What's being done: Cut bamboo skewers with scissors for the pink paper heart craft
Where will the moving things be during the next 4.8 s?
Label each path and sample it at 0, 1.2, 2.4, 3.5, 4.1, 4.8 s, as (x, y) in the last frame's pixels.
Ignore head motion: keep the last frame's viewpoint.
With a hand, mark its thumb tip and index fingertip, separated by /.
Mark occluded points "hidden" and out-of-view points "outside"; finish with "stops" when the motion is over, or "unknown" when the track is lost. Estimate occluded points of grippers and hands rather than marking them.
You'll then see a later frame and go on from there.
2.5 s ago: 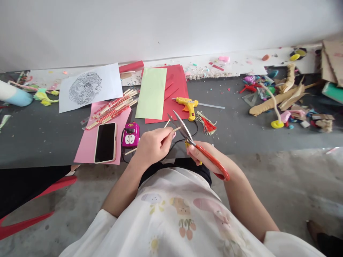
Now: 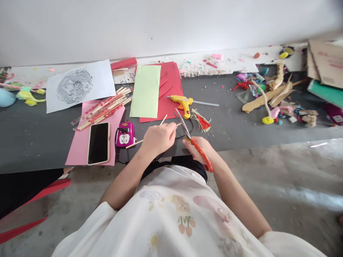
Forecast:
bamboo skewer: (154, 136) (147, 138) (150, 135) (155, 138) stops
left hand: (173, 130)/(172, 133) (167, 126)/(166, 129) (166, 126)/(168, 131) (170, 132)/(173, 132) (170, 132)/(173, 133) (168, 132)/(173, 136)
right hand: (182, 141)/(192, 151) (181, 144)/(191, 151) (179, 145)/(191, 152) (181, 144)/(196, 149) (181, 145)/(194, 148) (178, 148)/(191, 145)

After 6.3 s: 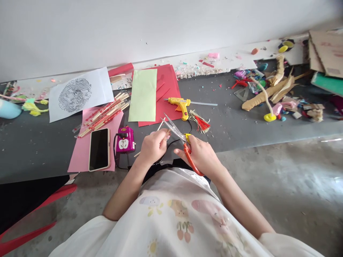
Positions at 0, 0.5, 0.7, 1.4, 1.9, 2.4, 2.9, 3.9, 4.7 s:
right hand: (175, 149)/(188, 148) (178, 145)/(190, 149) (181, 143)/(190, 149) (177, 149)/(191, 148) (179, 144)/(192, 149) (181, 144)/(192, 151) (178, 147)/(189, 148) (180, 145)/(192, 151) (177, 150)/(188, 149)

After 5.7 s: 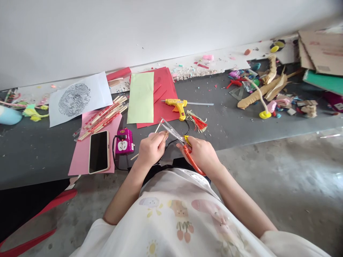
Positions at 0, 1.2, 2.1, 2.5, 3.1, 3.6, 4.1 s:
scissors with red and yellow handles: (184, 144) (184, 144) (191, 138) (190, 137) (190, 139) (195, 138) (195, 134)
bamboo skewer: (150, 146) (150, 146) (152, 145) (150, 146) (148, 145) (152, 132) (157, 123)
left hand: (165, 138)/(168, 136) (165, 138)/(168, 136) (167, 136)/(170, 137) (166, 135)/(167, 138) (162, 134)/(164, 136) (165, 126)/(164, 128) (174, 123)/(168, 122)
right hand: (178, 144)/(188, 149) (177, 146)/(189, 151) (184, 140)/(198, 149) (184, 140)/(198, 148) (183, 142)/(198, 149) (187, 141)/(201, 149) (188, 137)/(202, 144)

